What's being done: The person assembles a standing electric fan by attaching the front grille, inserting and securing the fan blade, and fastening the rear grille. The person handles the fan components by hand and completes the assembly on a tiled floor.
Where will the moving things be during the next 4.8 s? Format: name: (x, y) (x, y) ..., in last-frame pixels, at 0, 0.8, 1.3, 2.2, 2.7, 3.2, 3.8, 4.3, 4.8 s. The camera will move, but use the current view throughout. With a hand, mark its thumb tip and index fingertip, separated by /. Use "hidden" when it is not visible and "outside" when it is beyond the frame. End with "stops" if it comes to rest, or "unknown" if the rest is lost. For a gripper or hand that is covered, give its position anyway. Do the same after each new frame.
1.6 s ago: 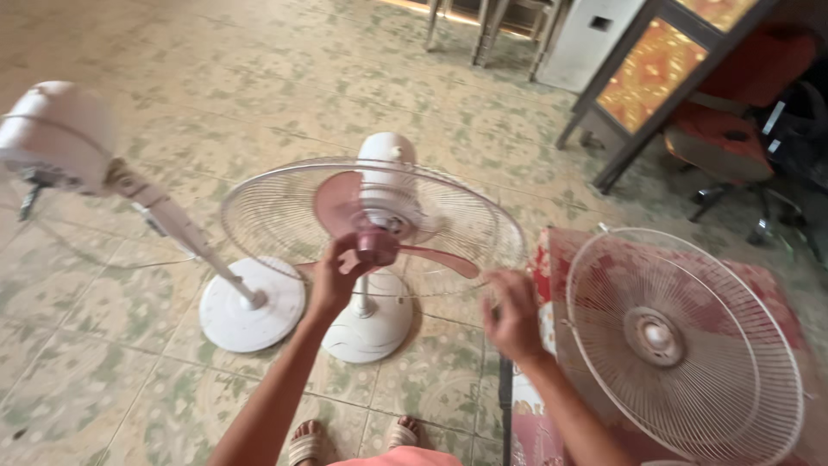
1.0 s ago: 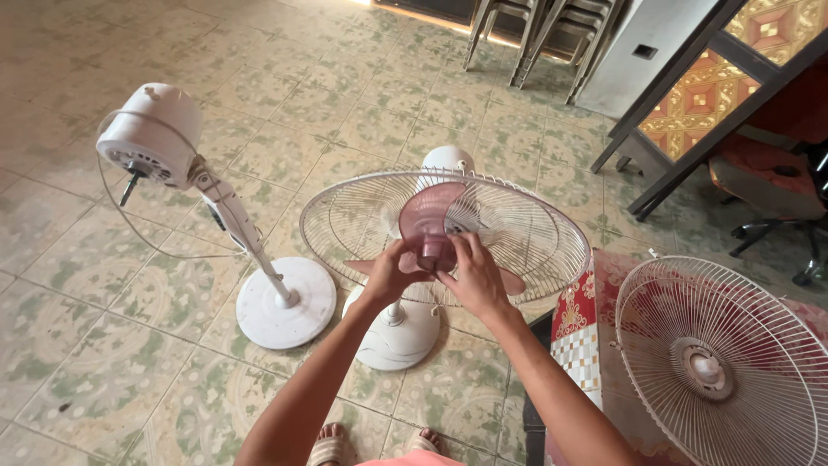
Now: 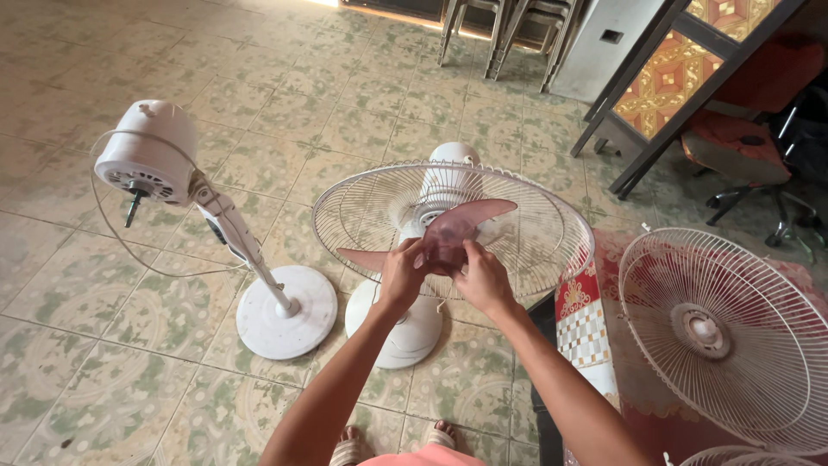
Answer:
translucent pink fan blade: (445, 250) (459, 290) (526, 310) (697, 310) (689, 319) (675, 321) (688, 316) (712, 322) (712, 322)
left hand: (440, 266)/(433, 242) (454, 297)/(455, 272) (528, 312)/(525, 291) (684, 307)/(665, 272) (642, 317)/(641, 291) (635, 317)/(635, 296) (636, 317)/(638, 295) (605, 287)/(611, 266) (486, 268)/(488, 252)
right hand: (445, 266)/(459, 246) (467, 306)/(480, 279) (531, 324)/(555, 302) (688, 337)/(715, 303) (677, 340)/(696, 333) (658, 346)/(680, 338) (661, 325)/(691, 313) (624, 282)/(634, 274) (521, 273)/(521, 273)

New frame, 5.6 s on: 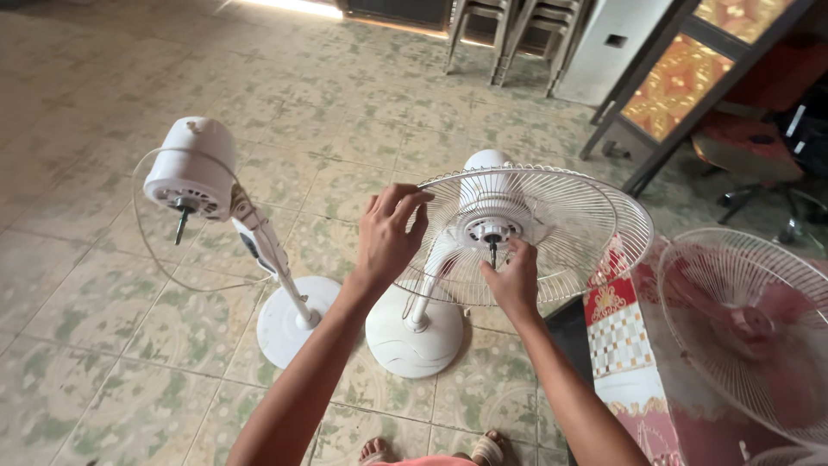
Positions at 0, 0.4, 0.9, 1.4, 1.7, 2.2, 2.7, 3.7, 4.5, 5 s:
left hand: (424, 206)/(429, 196) (457, 193)/(446, 156) (428, 189)/(464, 170) (438, 191)/(476, 170) (429, 188)/(466, 168) (430, 185)/(466, 166) (429, 189)/(464, 167) (427, 185)/(463, 166) (429, 185)/(464, 167) (433, 181)/(469, 167)
right hand: (483, 262)/(514, 239) (489, 237)/(501, 246) (481, 231)/(487, 240) (478, 245)/(511, 244) (487, 229)/(493, 238) (472, 240)/(516, 228) (489, 242)/(512, 241) (542, 232)/(510, 231) (557, 234)/(522, 233) (547, 232)/(517, 233)

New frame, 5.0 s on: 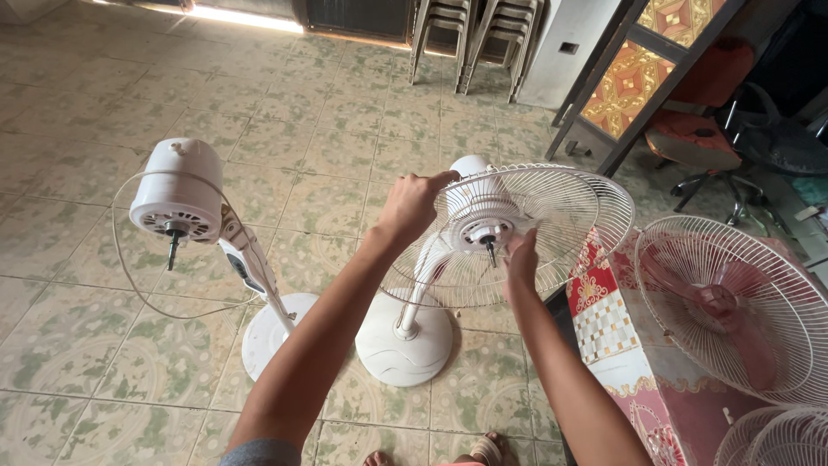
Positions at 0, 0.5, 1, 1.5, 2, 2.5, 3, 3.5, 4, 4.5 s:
white plastic grille lock nut: (486, 237) (486, 237) (485, 236) (486, 238) (486, 239) (485, 241) (485, 241) (489, 243) (482, 250) (494, 254)
left hand: (425, 190)/(459, 173) (425, 196)/(461, 174) (422, 193)/(456, 173) (422, 195)/(455, 175) (424, 196)/(456, 176) (423, 199)/(458, 176) (422, 197)/(455, 176) (422, 199)/(456, 174) (425, 209)/(455, 187) (412, 215)/(438, 184)
right hand: (535, 230)/(505, 234) (532, 233)/(500, 239) (533, 246)/(510, 245) (530, 251)/(501, 246) (525, 251)/(504, 248) (527, 237)/(498, 233) (498, 235)/(489, 245) (475, 247)/(502, 240) (475, 255)/(494, 243) (487, 260)/(507, 246)

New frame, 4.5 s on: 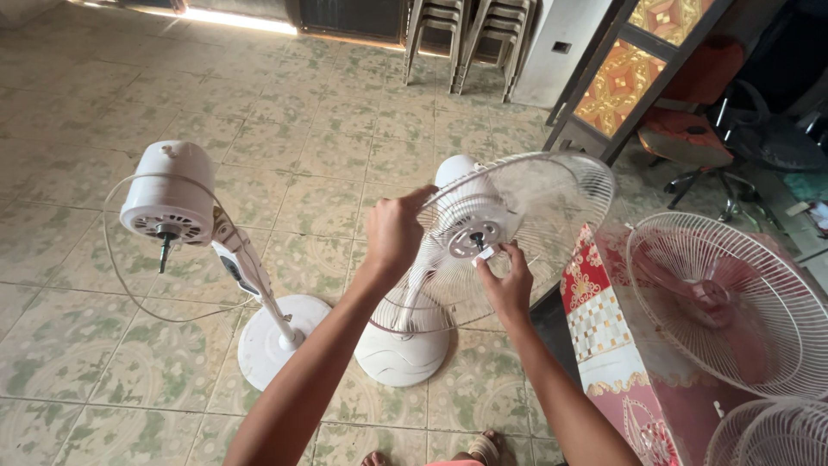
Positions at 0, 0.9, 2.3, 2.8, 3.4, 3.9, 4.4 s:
white wire rear fan grille: (479, 238) (524, 275) (699, 283) (699, 297) (694, 302) (699, 299) (736, 294)
white plastic grille lock nut: (488, 255) (526, 276) (717, 273) (733, 293) stops
left hand: (405, 217)/(431, 186) (435, 243)/(441, 219) (584, 278)/(580, 266) (600, 299)/(596, 293) (603, 305)/(595, 292) (626, 294)/(598, 263) (671, 302)/(667, 273)
right hand: (481, 262)/(501, 247) (513, 274)/(534, 258) (673, 295)/(681, 281) (694, 330)/(701, 307) (687, 329)/(696, 311) (681, 327)/(692, 312) (716, 332)/(730, 319)

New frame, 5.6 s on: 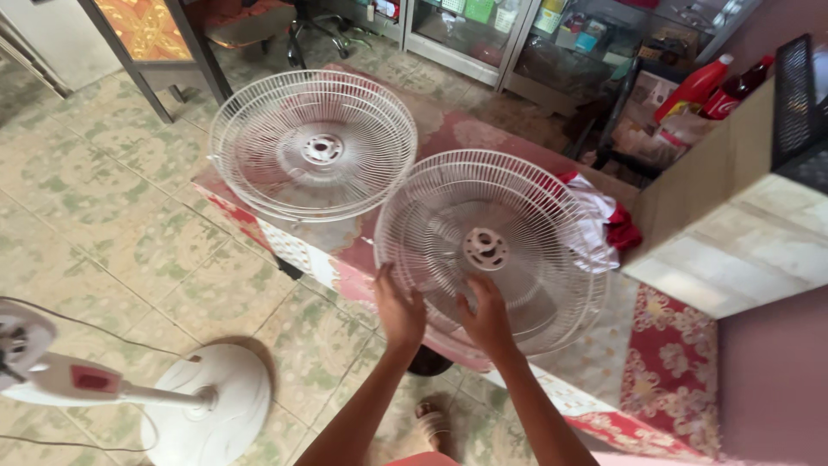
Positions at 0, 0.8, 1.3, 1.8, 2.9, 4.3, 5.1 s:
wire rear fan grille with pinkish hub: (485, 250) (481, 256) (479, 257) (426, 262) outside outside outside
white plastic grille lock nut: (484, 241) (481, 247) (479, 248) (425, 245) outside outside outside
left hand: (413, 289)/(390, 262) (393, 308)/(398, 314) (393, 321)/(398, 323) (330, 359)/(335, 352) outside unknown
right hand: (459, 293)/(466, 277) (468, 261)/(477, 229) (467, 261)/(466, 240) (416, 256)/(412, 231) outside outside outside

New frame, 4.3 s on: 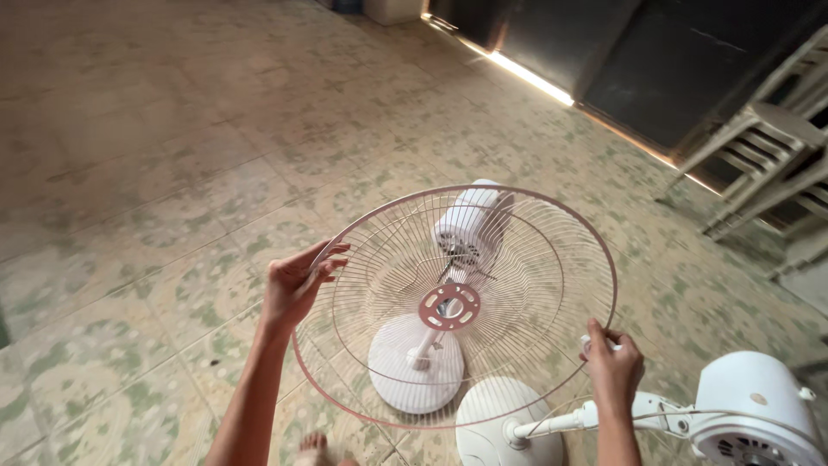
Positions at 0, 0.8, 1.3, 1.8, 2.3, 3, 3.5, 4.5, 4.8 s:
wire rear fan grille with pinkish hub: (449, 307) (427, 272) (433, 277) (442, 268) (451, 254) (452, 249) (452, 249) (433, 221) (432, 221)
white plastic grille lock nut: (594, 346) (536, 385) (533, 402) (541, 389) (548, 369) (550, 357) (543, 354) hidden hidden
left hand: (332, 260)/(336, 237) (341, 196)/(347, 179) (354, 200)/(363, 183) (363, 194)/(371, 177) (369, 180)/(376, 164) (376, 174)/(382, 158) stops
right hand: (592, 320)/(593, 336) (553, 368)/(549, 380) (553, 388)/(549, 398) (559, 376)/(556, 381) (569, 356)/(565, 362) (566, 346)/(563, 353) (560, 343)/(559, 350) (439, 263)/(466, 248) (436, 272)/(460, 251)

